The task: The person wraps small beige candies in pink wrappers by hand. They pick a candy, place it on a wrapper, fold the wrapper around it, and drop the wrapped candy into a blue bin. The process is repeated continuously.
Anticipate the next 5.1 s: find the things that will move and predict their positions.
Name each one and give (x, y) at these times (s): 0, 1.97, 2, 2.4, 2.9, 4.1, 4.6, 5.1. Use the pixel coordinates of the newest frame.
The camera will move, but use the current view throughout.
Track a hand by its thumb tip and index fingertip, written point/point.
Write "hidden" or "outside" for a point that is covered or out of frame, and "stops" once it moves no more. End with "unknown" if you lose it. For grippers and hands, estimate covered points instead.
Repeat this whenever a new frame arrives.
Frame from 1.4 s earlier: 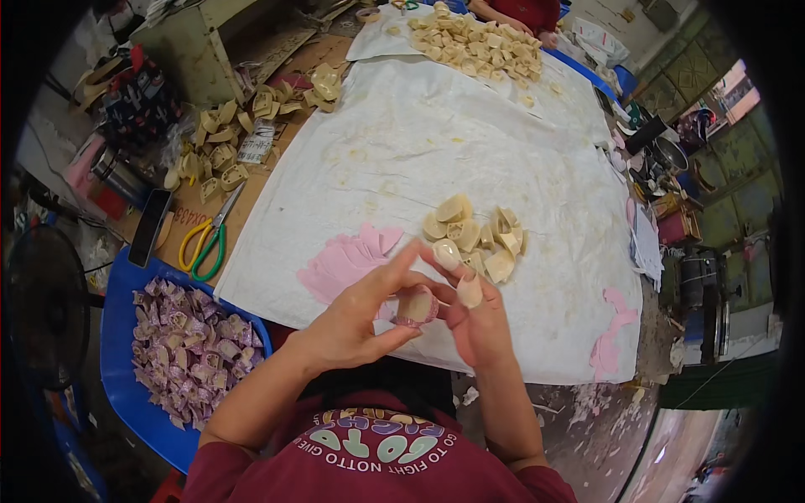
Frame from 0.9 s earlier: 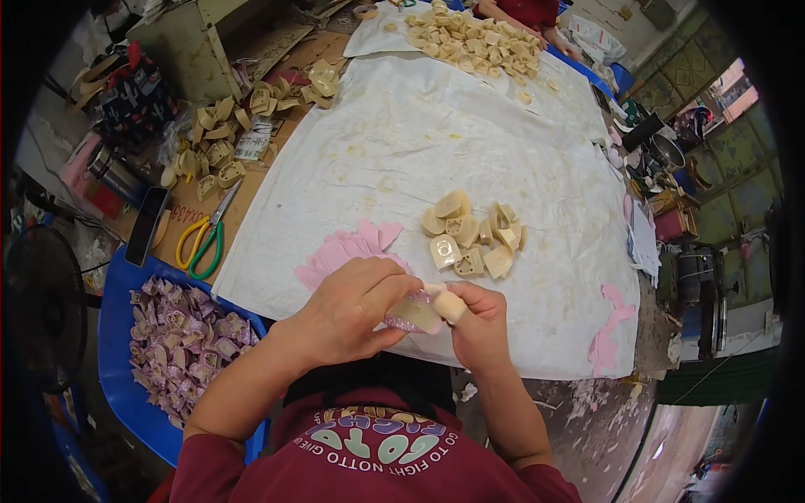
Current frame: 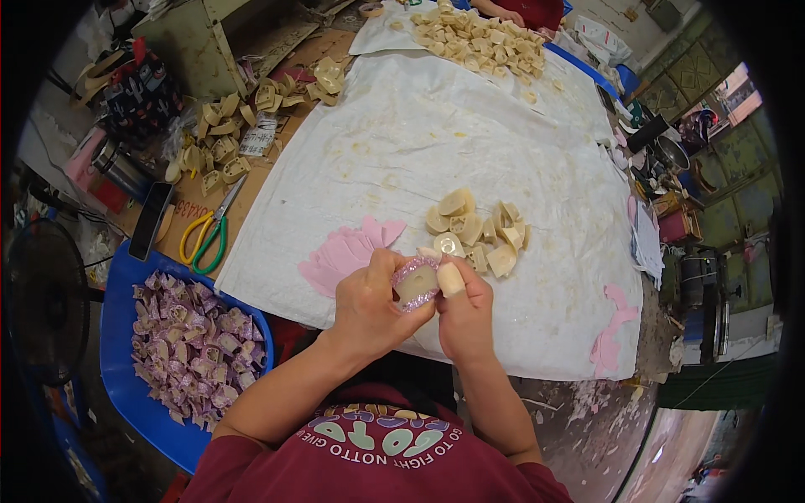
candy in shiny pink wrapper: (416, 283) (401, 289) (406, 291) (406, 290) (175, 316) hidden hidden hidden
beige cup-shaped candy: (449, 245) (449, 245) (449, 245) (449, 245) (449, 245) hidden (479, 257) (385, 299)
pink wrapper strip: hidden hidden hidden hidden hidden (351, 258) (370, 258) (392, 235)
left hand: (428, 295)/(403, 265) (418, 301)/(403, 294) (422, 303)/(407, 295) (409, 316)/(401, 303) (184, 323)/(153, 300) (332, 246)/(357, 241) (345, 247)/(369, 241) (368, 228)/(392, 218)
right hand: (442, 270)/(423, 256) (428, 297)/(417, 298) (427, 303)/(419, 297) (419, 303)/(415, 283) (356, 298)/(357, 283) (446, 267)/(430, 250) (493, 266)/(481, 255) (390, 311)/(397, 278)

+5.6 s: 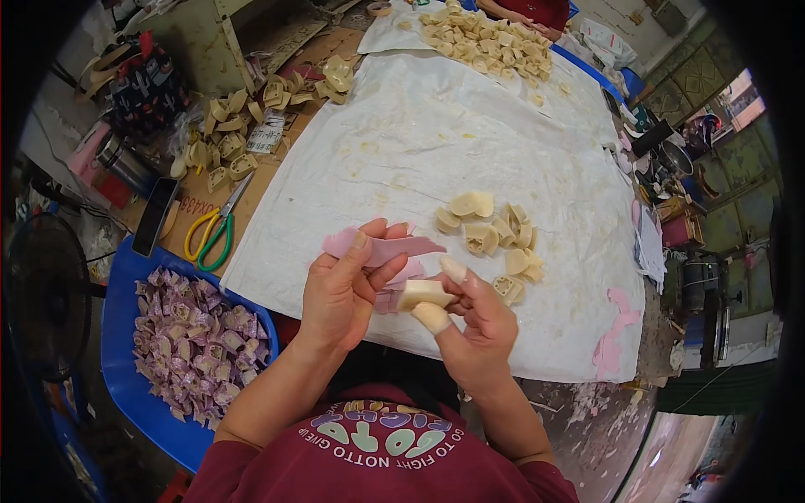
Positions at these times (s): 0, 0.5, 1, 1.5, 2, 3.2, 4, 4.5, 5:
beige cup-shaped candy: (424, 297) (417, 306) (420, 291) (420, 293) (419, 308) (401, 308) (410, 287) stops
pink wrapper strip: (384, 248) (387, 267) (397, 264) (405, 282) (417, 291) (423, 291) (412, 296) (403, 288) (395, 281)
left hand: (363, 234)/(383, 222) (382, 267)/(408, 246) (389, 268)/(412, 252) (398, 287)/(408, 288) (409, 310)/(425, 268) (392, 322)/(396, 308) (395, 303)/(405, 296) (412, 296)/(412, 287) (414, 285)/(402, 279)
right hand: (420, 315)/(432, 280) (424, 312)/(437, 293) (429, 298)/(441, 283) (432, 309)/(438, 294) (433, 320)/(437, 305) (439, 306)/(462, 250) (422, 308)/(424, 278) (417, 303)/(420, 279) (425, 291)/(422, 284)

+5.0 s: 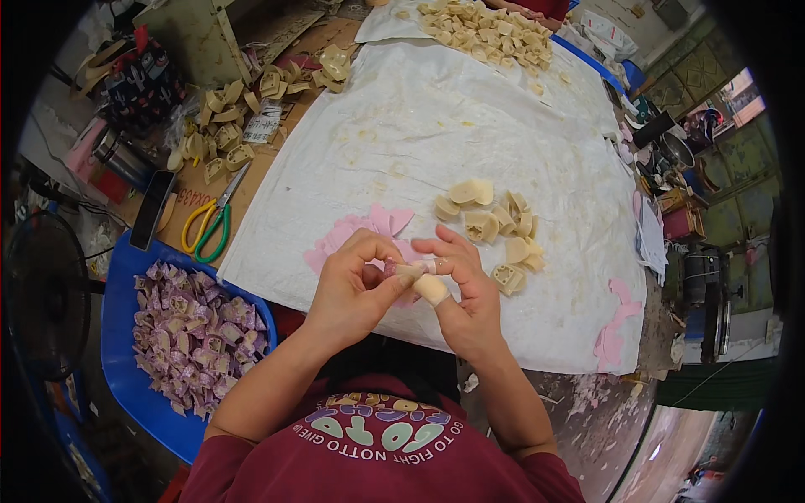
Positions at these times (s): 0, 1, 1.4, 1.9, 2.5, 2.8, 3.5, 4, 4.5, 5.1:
beige cup-shaped candy: (402, 275) (393, 281) (394, 273) (414, 267) (415, 293) (406, 292) (407, 272) (366, 294) hidden hidden
pink wrapper strip: (392, 269) (396, 265) (400, 264) (403, 257) (404, 302) (404, 303) (405, 256) (366, 278) hidden hidden
pink wrapper strip: hidden hidden hidden hidden hidden hidden hidden hidden (369, 249) (390, 255)
left hand: (412, 272)/(400, 266) (387, 246)/(387, 203) (387, 238)/(394, 201) (401, 265)/(395, 200) (395, 304)/(428, 253) (397, 307)/(405, 265) (417, 285)/(394, 253) (369, 304)/(353, 276) (233, 300)/(199, 275) (381, 282)/(380, 253)
right hand: (424, 279)/(420, 271) (413, 273)/(398, 234) (399, 271)/(391, 232) (413, 292)/(416, 231) (430, 270)/(415, 261) (430, 281)/(419, 266) (430, 263)/(417, 242) (382, 297)/(381, 264) (379, 266)/(381, 255) (434, 268)/(440, 258)

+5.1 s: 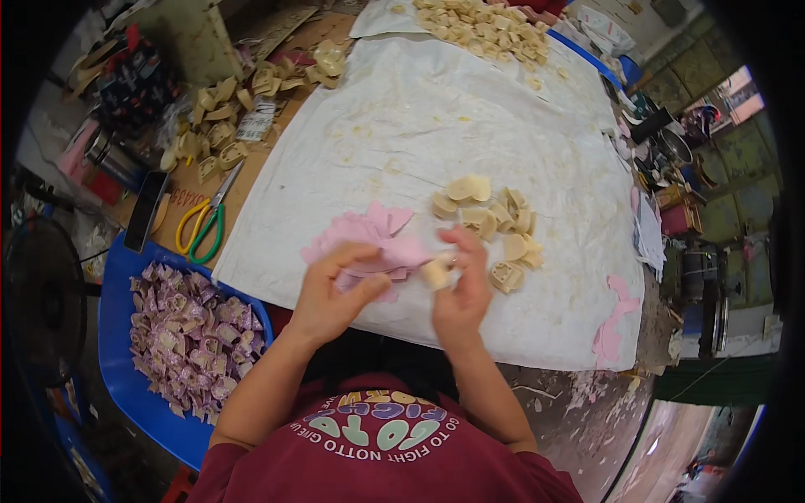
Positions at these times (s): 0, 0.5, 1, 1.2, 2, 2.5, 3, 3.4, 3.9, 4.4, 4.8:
beige cup-shaped candy: (478, 223) (480, 216) (461, 246) (446, 257) (388, 253) (369, 311) (401, 285) (407, 289) (415, 270) (419, 285) (412, 290)
pink wrapper strip: (387, 254) (347, 230) (460, 188) (449, 202) (369, 195) (374, 223) (375, 250) (375, 253) (397, 254) (403, 271) (395, 292)
left hand: (378, 281)/(377, 251) (333, 222)/(356, 209) (453, 186)/(468, 188) (433, 193)/(449, 215) (349, 196)/(389, 203) (359, 212)/(385, 201) (359, 247)/(395, 226) (371, 256)/(405, 231) (383, 257)/(404, 248) (393, 281)/(405, 263) (401, 279)/(420, 249)
right hand: (432, 267)/(438, 257) (477, 229)/(476, 201) (444, 267)/(473, 227) (436, 279)/(460, 242) (402, 275)/(413, 242) (385, 312)/(386, 284) (418, 293)/(424, 273) (420, 295)/(433, 278) (432, 288)/(441, 274) (432, 298)/(439, 286) (418, 302)/(427, 286)

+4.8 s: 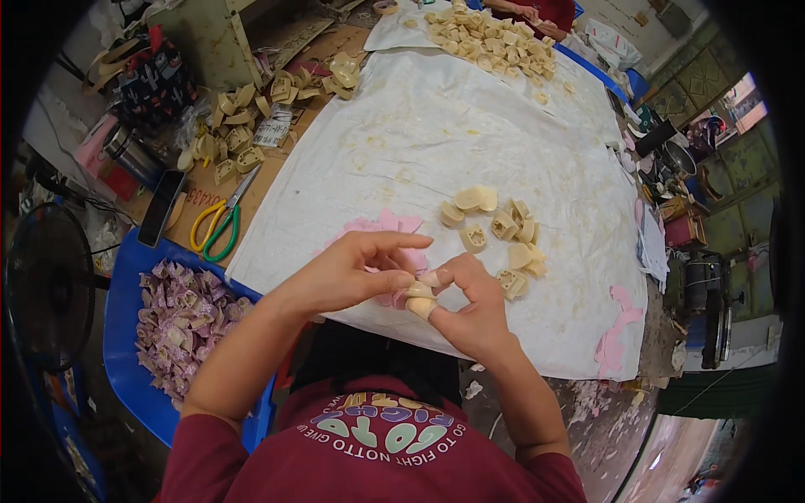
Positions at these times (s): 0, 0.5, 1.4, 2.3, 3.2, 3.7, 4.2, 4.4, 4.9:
beige cup-shaped candy: (419, 290) (421, 288) (421, 306) (419, 288) (412, 276) (400, 288) (397, 272) (405, 278) (416, 278)
pink wrapper strip: (402, 293) (404, 299) (439, 294) (422, 300) (409, 256) (402, 270) (387, 255) (412, 277) (410, 263)
left hand: (409, 280)/(427, 253) (409, 280)/(412, 275) (402, 322)/(410, 316) (418, 285)/(410, 269) (394, 252)/(420, 242) (384, 247)/(406, 219) (402, 250)/(402, 215) (406, 248)/(408, 214) (407, 267)/(410, 219)
right hand: (424, 303)/(433, 288) (416, 296)/(429, 288) (463, 301)/(448, 289) (439, 295)/(433, 275) (423, 291)/(429, 278) (417, 278)/(406, 245) (401, 283)/(396, 245) (398, 302)/(402, 250) (411, 302)/(417, 251)

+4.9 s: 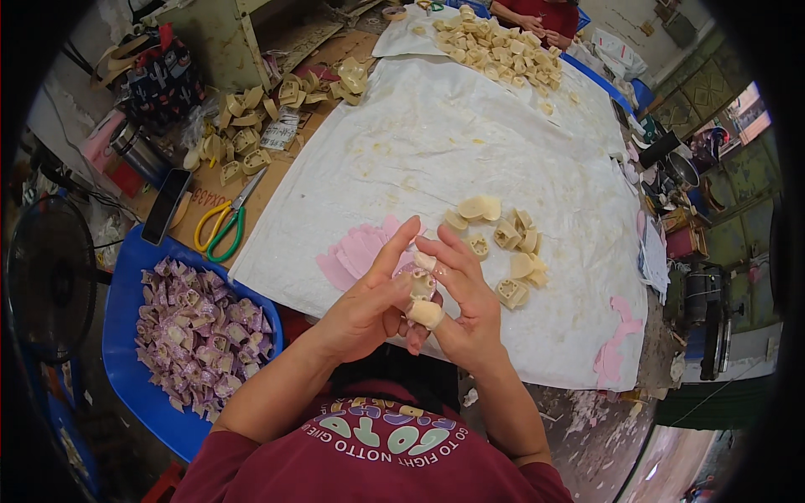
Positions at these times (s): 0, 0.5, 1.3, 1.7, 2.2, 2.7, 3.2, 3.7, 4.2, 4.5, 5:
beige cup-shaped candy: (420, 285) (426, 296) (417, 316) (417, 311) (421, 282) (419, 279) (424, 283) (407, 289) (414, 299) (383, 292) (406, 304)
pink wrapper strip: (414, 270) (418, 289) (422, 305) (420, 297) (419, 265) (417, 264) (427, 273) (408, 281) (412, 281) (383, 288) (405, 298)
left hand: (412, 275)/(415, 227) (421, 298)/(414, 230) (396, 328)/(432, 282) (410, 325)/(411, 287) (435, 295)/(411, 264) (426, 295)/(409, 267) (403, 280)/(415, 241) (406, 277)/(432, 266) (413, 290)/(433, 266) (393, 309)/(391, 282) (405, 334)/(408, 307)
right hand: (414, 309)/(421, 259) (429, 300)/(426, 259) (439, 306)/(430, 298) (445, 298)/(431, 288) (455, 266)/(435, 252) (439, 279)/(431, 251) (433, 296)/(414, 298) (422, 301)/(418, 304) (437, 287)/(412, 301) (448, 292)/(425, 302) (425, 322)/(427, 294)

